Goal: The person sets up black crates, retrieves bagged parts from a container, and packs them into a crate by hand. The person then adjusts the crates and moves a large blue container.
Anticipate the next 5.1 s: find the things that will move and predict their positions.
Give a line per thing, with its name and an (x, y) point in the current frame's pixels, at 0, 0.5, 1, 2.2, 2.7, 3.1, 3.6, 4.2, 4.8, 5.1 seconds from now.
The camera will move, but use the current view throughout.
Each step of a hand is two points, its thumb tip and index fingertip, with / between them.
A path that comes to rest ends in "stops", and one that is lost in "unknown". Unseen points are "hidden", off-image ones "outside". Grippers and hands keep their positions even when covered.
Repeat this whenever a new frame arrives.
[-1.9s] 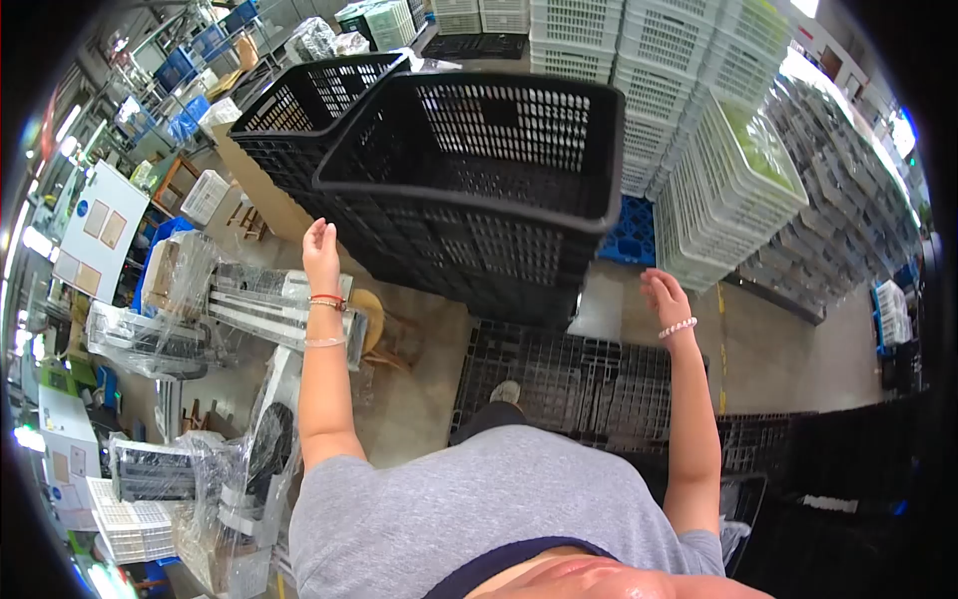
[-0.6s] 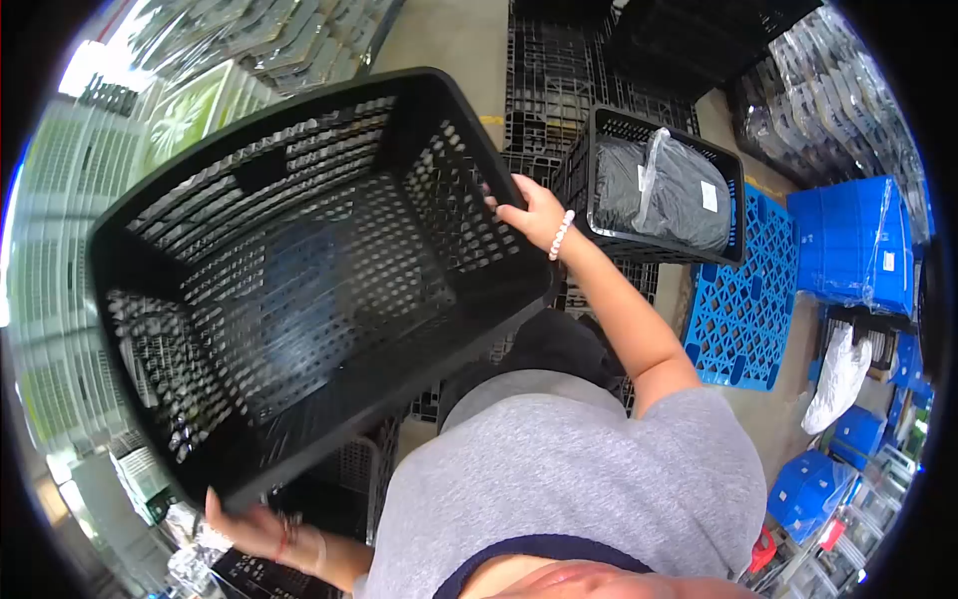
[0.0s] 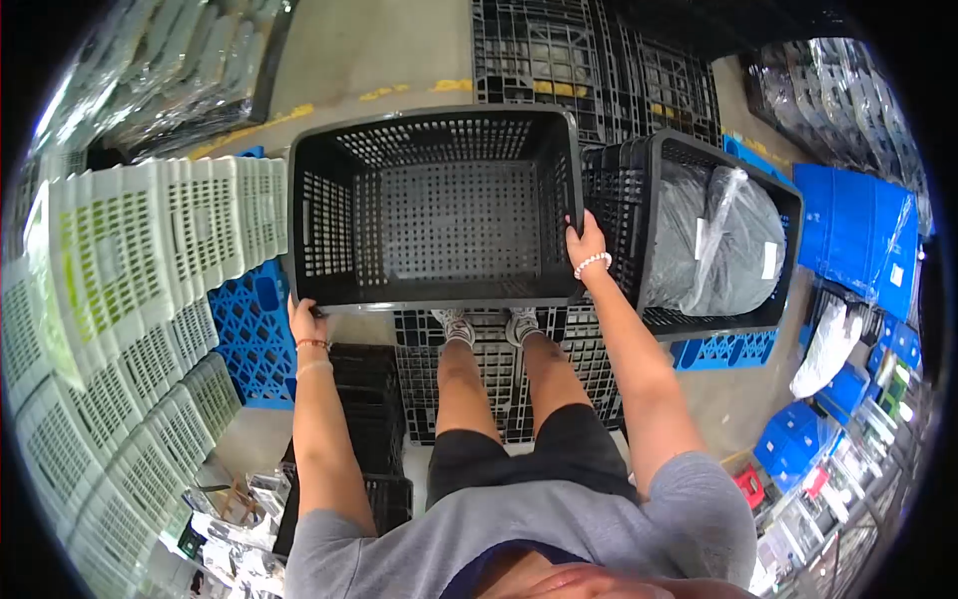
black perforated plastic crate: (437, 213) (460, 204) (475, 197) (541, 237) (541, 237) (541, 237) hidden hidden hidden hidden
left hand: (313, 302)/(299, 281) (351, 267)/(342, 258) (357, 276)/(340, 268) (512, 370)/(511, 354) (661, 393)/(655, 380) (717, 362)/(714, 353) (822, 347)/(821, 341) (827, 327)/(823, 322) (851, 375)/(850, 372) (825, 386)/(823, 383)
right hand: (573, 227)/(576, 209) (528, 290)/(524, 275) (538, 278)/(537, 268) (487, 531)/(480, 532) (586, 519)/(577, 519) (633, 484)/(629, 481) (725, 476)/(719, 471) (796, 451)/(792, 449) (786, 453)/(783, 451) (777, 450)/(774, 447)

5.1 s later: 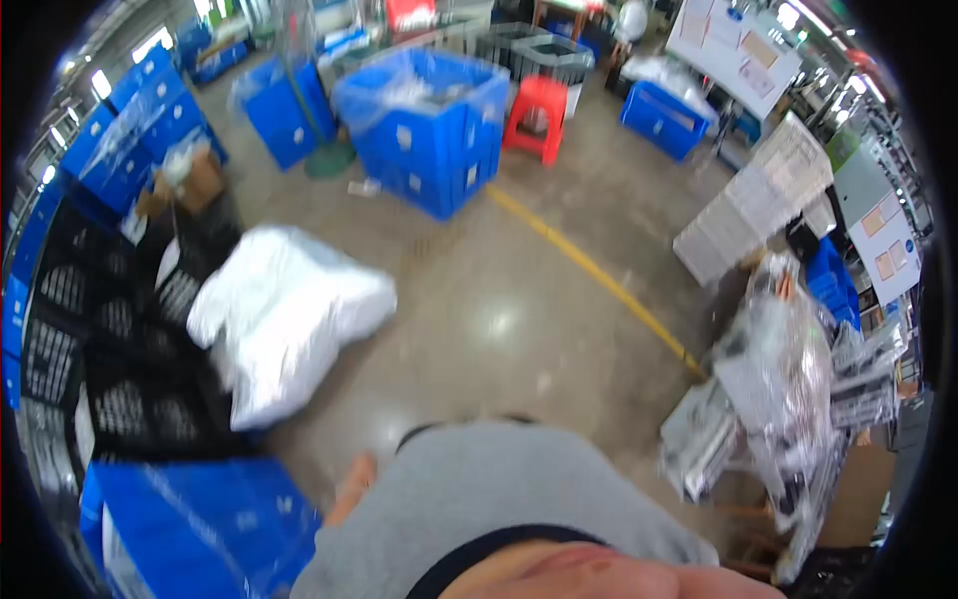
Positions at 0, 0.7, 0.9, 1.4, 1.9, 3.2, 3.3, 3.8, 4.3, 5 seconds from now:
labelled plastic bag of black parts: (446, 94) (446, 94) (446, 94) (446, 94) (446, 119) (435, 46) (441, 46) (524, 131) (650, 308) (710, 573)
left hand: (367, 455)/(366, 452) (409, 202)/(407, 207) (431, 127)/(430, 130) (438, 88)/(436, 94) (418, 130)/(422, 140) (440, 43)/(436, 52) (449, 42)/(445, 51) (576, 123)/(563, 134) (699, 289)/(683, 302) (749, 551)/(733, 557)
right hand: (582, 481)/(580, 482) (577, 271)/(580, 277) (586, 265)/(590, 275) (517, 71)/(518, 75) (457, 94)/(462, 99) (455, 43)/(450, 51) (455, 41)/(452, 50) (504, 108)/(503, 122) (614, 288)/(610, 299) (692, 591)/(684, 583)

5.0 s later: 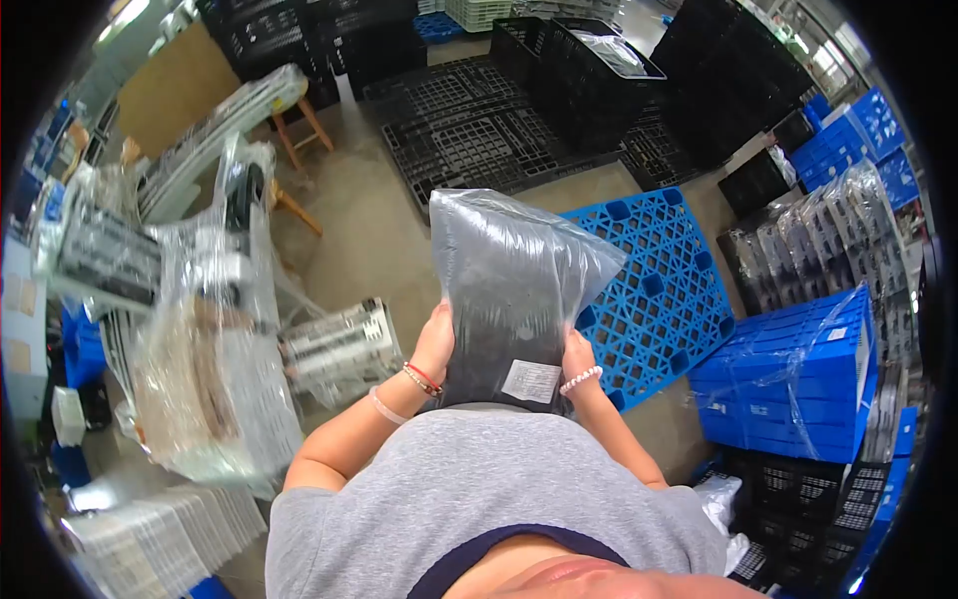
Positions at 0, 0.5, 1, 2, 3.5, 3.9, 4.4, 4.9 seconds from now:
labelled plastic bag of black parts: (512, 307) (499, 91) (489, 16) outside (538, 16) (526, 33) (527, 48) (520, 65)
left hand: (446, 301)/(467, 303) (454, 83)/(468, 93) (458, 13)/(468, 20) outside (525, 15)/(531, 20) (516, 33)/(522, 39) stops
right hand: (568, 324)/(553, 325) (533, 104)/(525, 117) (517, 25)/(514, 37) outside/(526, 1) (547, 19)/(548, 27) (536, 36)/(535, 43) (545, 60)/(548, 62) (538, 79)/(537, 85)

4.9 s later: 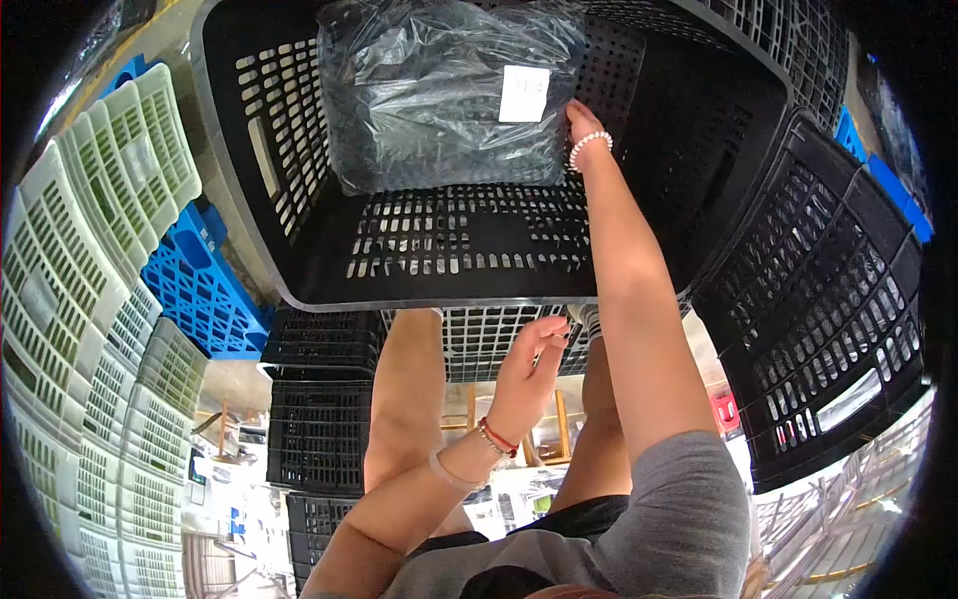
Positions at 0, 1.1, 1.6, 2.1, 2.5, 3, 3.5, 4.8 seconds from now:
black crate filled with bagged parts: (831, 329) (831, 329) (831, 329) (831, 329) (831, 329) (844, 320) (838, 310) (841, 299)
labelled plastic bag of black parts: (446, 97) (442, 102) (437, 94) (516, 124) stops
left hand: (555, 340)/(562, 322) (599, 370)/(601, 357) (596, 380)/(599, 364) (615, 369)/(605, 345) (705, 437)/(706, 421) (861, 422)/(867, 404) (856, 415)/(861, 400) (855, 414)/(830, 393)
right hand: (567, 102)/(566, 100) (531, 117)/(537, 123) (517, 84)/(536, 80) (601, 148)/(624, 131) (765, 531)/(774, 529) (873, 377)/(873, 370) (875, 362)/(864, 352) (864, 352)/(862, 346)

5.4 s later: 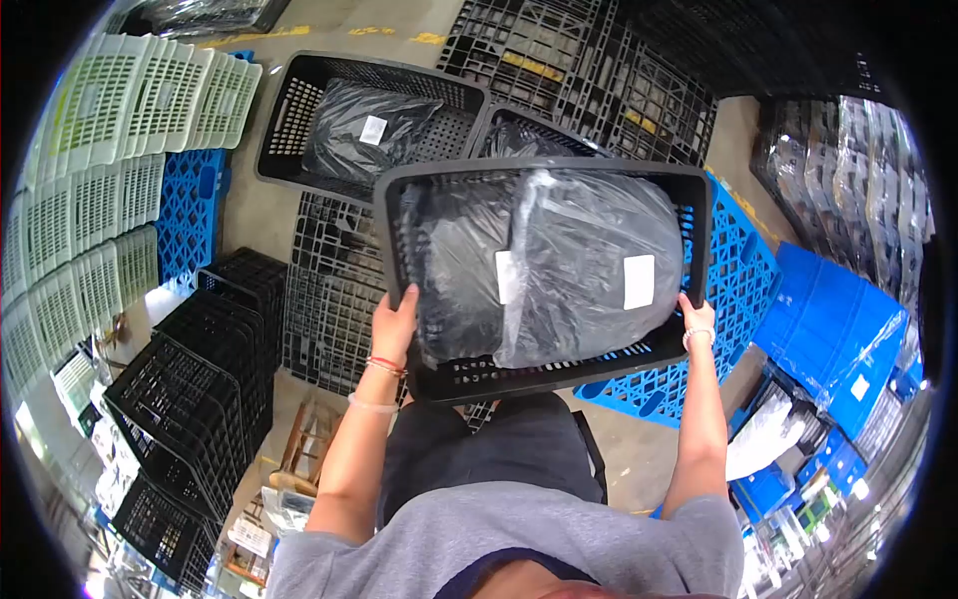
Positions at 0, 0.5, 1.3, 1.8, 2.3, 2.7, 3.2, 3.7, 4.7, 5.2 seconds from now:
black crate filled with bagged parts: (543, 277) (402, 218) (329, 194) (322, 179) (371, 161) stops
large labelled plastic bag of dark parts: hidden (606, 217) (606, 217) (606, 221) (621, 225) (644, 228) (637, 224) (667, 228) (593, 228) (548, 226)
small labelled plastic bag of black parts: hidden hidden hidden hidden hidden hidden hidden hidden (618, 220) (585, 222)
left hand: (412, 286)/(411, 297) (260, 292)/(266, 309) (260, 302)/(272, 313) (299, 313)/(306, 318) (384, 311)/(363, 309) (585, 290)/(571, 266) (585, 268)/(576, 269) (618, 259)/(619, 257) (519, 219)/(510, 212) (489, 207)/(480, 205)
right hand: (680, 296)/(686, 300) (554, 198)/(561, 200) (562, 272)/(564, 272) (551, 256)/(569, 268) (588, 271)/(587, 281) (604, 258)/(599, 264) (605, 258)/(602, 266) (640, 240)/(637, 252) (612, 260)/(606, 257) (595, 259)/(588, 266)

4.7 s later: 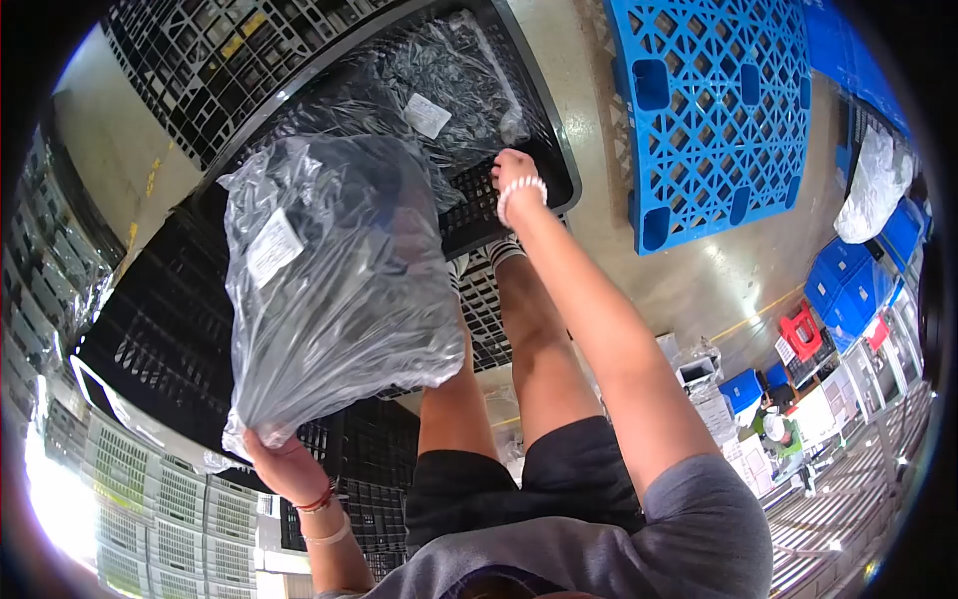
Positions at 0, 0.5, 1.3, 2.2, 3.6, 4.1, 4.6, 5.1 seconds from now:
large labelled plastic bag of dark parts: (337, 277) (335, 272) (336, 267) (369, 210) (395, 150) (162, 531) (201, 472) (212, 484)
small labelled plastic bag of black parts: (457, 90) (456, 100) (439, 90) hidden hidden hidden (186, 402) (403, 110)
left hand: (250, 435)/(249, 412) (241, 415)/(247, 393) (237, 403)/(248, 381) (423, 443)/(425, 436) (341, 273)/(347, 255) outside/(218, 584) (206, 510)/(207, 497) (302, 303)/(295, 292)
right hand: (501, 154)/(492, 154) (511, 129)/(514, 142) (474, 157)/(474, 151) (518, 107)/(470, 118) (541, 77)/(533, 78) (215, 586)/(191, 542) (213, 515)/(203, 491) (411, 131)/(426, 129)

